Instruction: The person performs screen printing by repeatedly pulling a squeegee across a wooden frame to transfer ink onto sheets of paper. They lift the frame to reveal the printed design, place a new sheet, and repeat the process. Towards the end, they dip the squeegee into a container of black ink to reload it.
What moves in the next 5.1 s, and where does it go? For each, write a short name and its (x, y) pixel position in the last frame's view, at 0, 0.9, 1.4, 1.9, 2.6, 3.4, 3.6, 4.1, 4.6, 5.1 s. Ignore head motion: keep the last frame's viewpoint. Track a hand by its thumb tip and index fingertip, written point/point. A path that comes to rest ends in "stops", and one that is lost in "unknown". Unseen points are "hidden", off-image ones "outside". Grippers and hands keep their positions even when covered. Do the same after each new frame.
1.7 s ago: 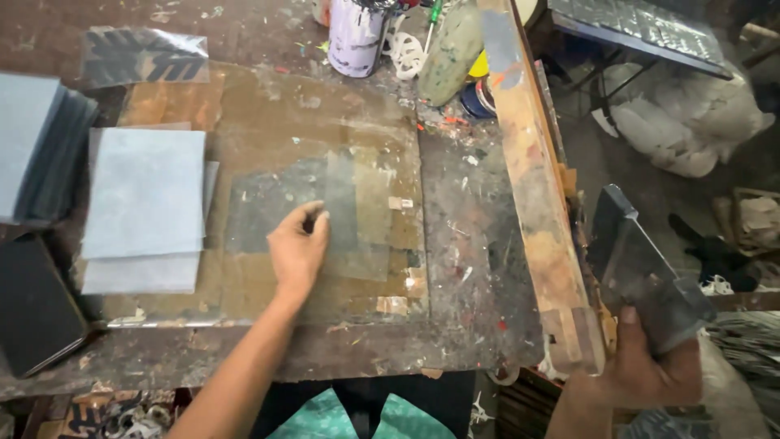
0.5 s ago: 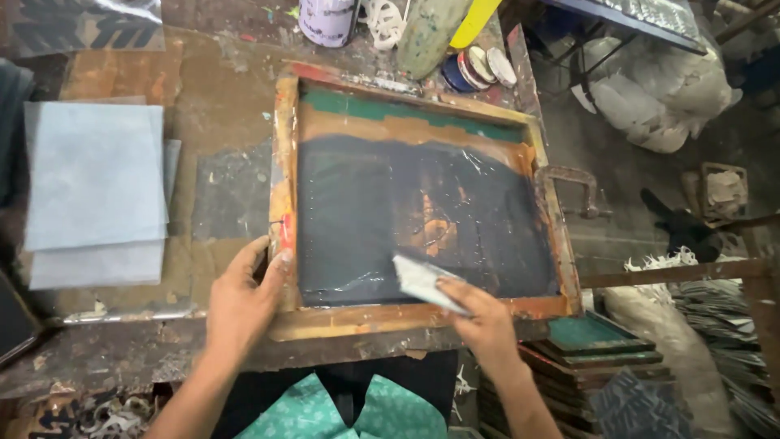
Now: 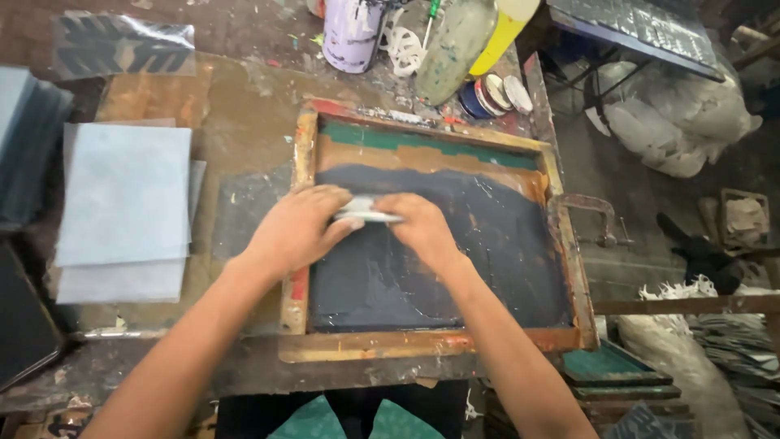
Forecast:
wooden screen printing frame: (433, 234) (440, 235) (496, 203) (537, 179) (526, 201) (507, 211) (460, 212) (438, 241) (434, 221) (431, 238)
small squeegee: (368, 212) (407, 330) (530, 311) (656, 291) (640, 283) (588, 276) (487, 293) (391, 305) (366, 248) (374, 338)
clear plastic print sheet: hidden hidden hidden (204, 71) (182, 59) stops
clear plastic print sheet: hidden hidden (92, 193) (102, 195) (345, 228) (351, 250) (351, 250) hidden hidden hidden
left hand: (350, 227)/(344, 200) (307, 309)/(287, 269) (420, 276)/(419, 264) (201, 156)/(185, 158) (307, 233)/(306, 217) (392, 343)/(382, 287) (323, 302)/(325, 255) (305, 276)/(285, 259) (350, 281)/(348, 252) (294, 310)/(271, 274)
right hand: (394, 233)/(377, 212) (443, 353)/(426, 330) unknown

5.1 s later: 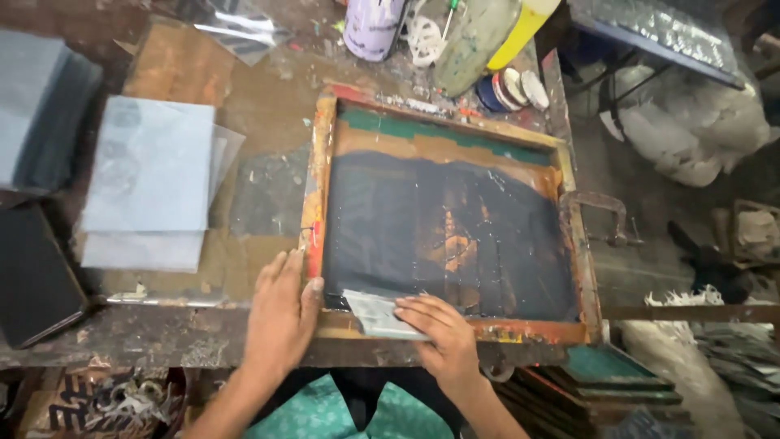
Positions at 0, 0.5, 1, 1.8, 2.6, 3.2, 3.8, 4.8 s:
wooden screen printing frame: (447, 222) (487, 185) (548, 196) (557, 205) (489, 202) (445, 223) (445, 209) (445, 209)
small squeegee: (388, 316) (558, 283) (655, 301) (676, 284) (535, 277) (388, 260) (380, 294) (378, 189)
clear plastic print sheet: hidden hidden (272, 129) (134, 18) stops
clear plastic print sheet: hidden hidden (153, 164) (375, 196) (380, 219) hidden hidden hidden
left hand: (314, 284)/(293, 249) (442, 297)/(429, 246) (229, 187)/(224, 191) (348, 213)/(339, 196) (374, 299)/(370, 238) (333, 233)/(317, 216) (359, 327)/(357, 293) (366, 206)/(359, 180)
right hand: (418, 337)/(403, 309) (552, 323)/(576, 296) (632, 337)/(672, 317) (648, 328)/(664, 304) (546, 307)/(562, 285) (416, 276)/(404, 255) (407, 317)/(388, 289) (404, 211)/(391, 193)

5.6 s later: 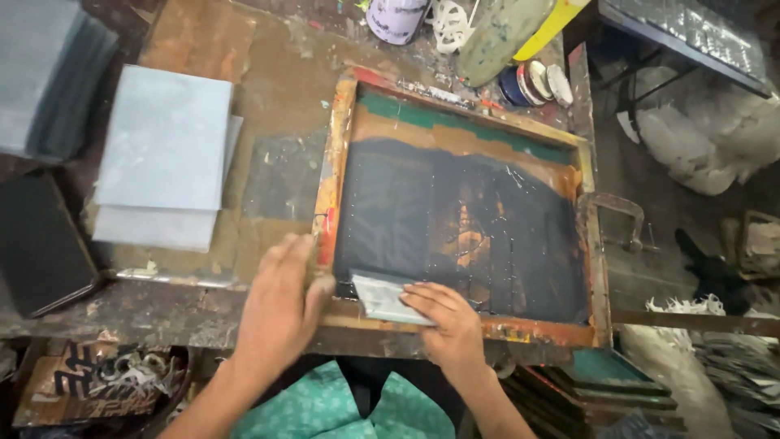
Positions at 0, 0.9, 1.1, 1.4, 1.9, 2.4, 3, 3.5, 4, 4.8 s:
wooden screen printing frame: (461, 213) (633, 182) (663, 176) (634, 203) (622, 230) (608, 226) (607, 216) (454, 205) (452, 212) (587, 190)
small squeegee: (394, 299) hidden hidden hidden (743, 291) (723, 278) (709, 265) (436, 296) (389, 268) (655, 265)
clear plastic print sheet: hidden (428, 166) (391, 188) (385, 186) (397, 198) (390, 201) (390, 211) hidden hidden (367, 220)
left hand: (335, 298)/(323, 253) (362, 218)/(366, 215) (341, 224)/(337, 222) (346, 230)/(340, 226) (381, 263)/(351, 268) (410, 162)/(392, 137) (397, 158)/(381, 123) (318, 254)/(308, 232) (322, 264)/(305, 234) (339, 191)/(347, 172)

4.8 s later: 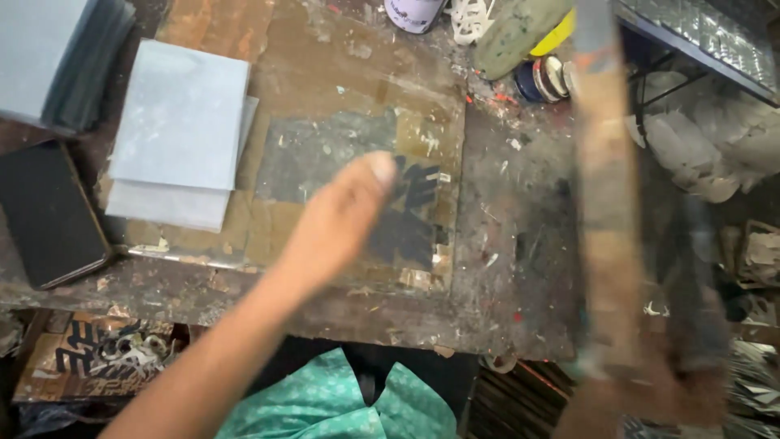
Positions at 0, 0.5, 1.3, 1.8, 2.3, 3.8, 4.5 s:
wooden screen printing frame: (619, 201) (565, 195) (497, 188) (457, 210) (454, 210) (454, 211) (446, 212)
small squeegee: (697, 280) (629, 268) (552, 254) (478, 180) (398, 160) (556, 280) (508, 253)
clear plastic print sheet: (405, 213) (413, 213) outside outside outside hidden hidden
left hand: (382, 181)/(385, 164) (368, 169)/(374, 181) (359, 181)/(361, 155) (329, 199)/(337, 184) (329, 199)/(336, 185) (345, 197)/(348, 181) (345, 201)/(345, 186)

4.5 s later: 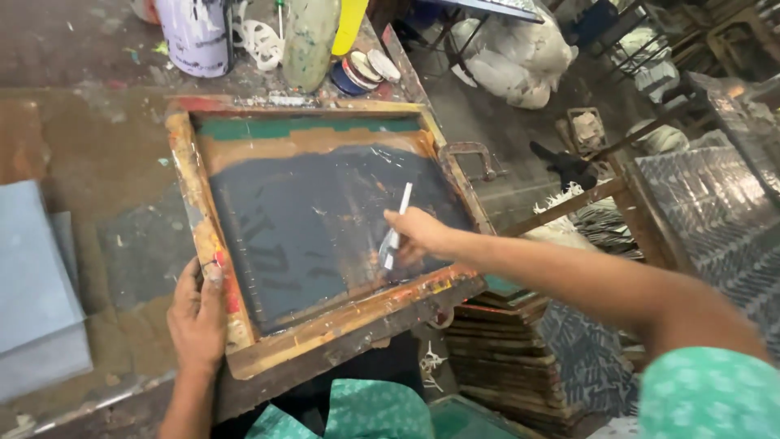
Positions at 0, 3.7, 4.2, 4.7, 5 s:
small squeegee: (397, 227) (445, 179) stops
lavender ink can: (196, 34) outside (325, 119) (372, 181) (379, 182)
long ink spatula: hidden hidden (366, 164) (459, 143) (468, 145)
left hand: (216, 271)/(211, 254) (238, 56)/outside (314, 185)/(279, 103) (354, 239)/(325, 160) (358, 236)/(331, 159)

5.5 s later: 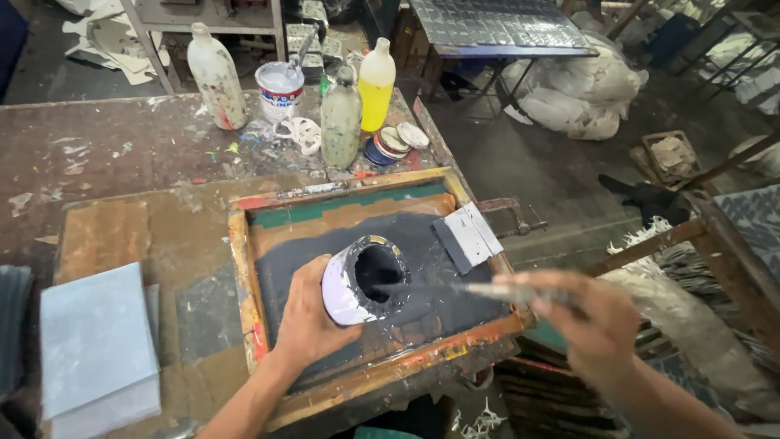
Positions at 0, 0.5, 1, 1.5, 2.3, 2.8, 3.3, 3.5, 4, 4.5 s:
lavender ink can: (364, 282) (376, 289) (384, 291) (378, 294) (381, 294) (396, 285) (387, 277) (391, 285) (396, 290) (388, 291)
long ink spatula: (475, 290) (415, 258) (499, 208) (575, 184) (584, 186) (583, 188) (541, 287) (508, 255) (461, 241) (569, 187)
left hand: (356, 320)/(327, 258) (368, 324)/(342, 264) (378, 333)/(355, 266) (378, 332)/(365, 279) (372, 333)/(352, 270) (393, 325)/(372, 265) (391, 319)/(361, 263) (390, 328)/(369, 265) (391, 327)/(372, 267) (386, 333)/(362, 270)
right hand: (543, 299)/(531, 288) (434, 252)/(419, 244) (581, 166)/(571, 167) (666, 148)/(651, 148) (675, 152)/(661, 145) (685, 142)/(669, 143) (597, 293)/(586, 289) (550, 258)/(538, 246) (497, 217)/(482, 211) (654, 148)/(642, 148)

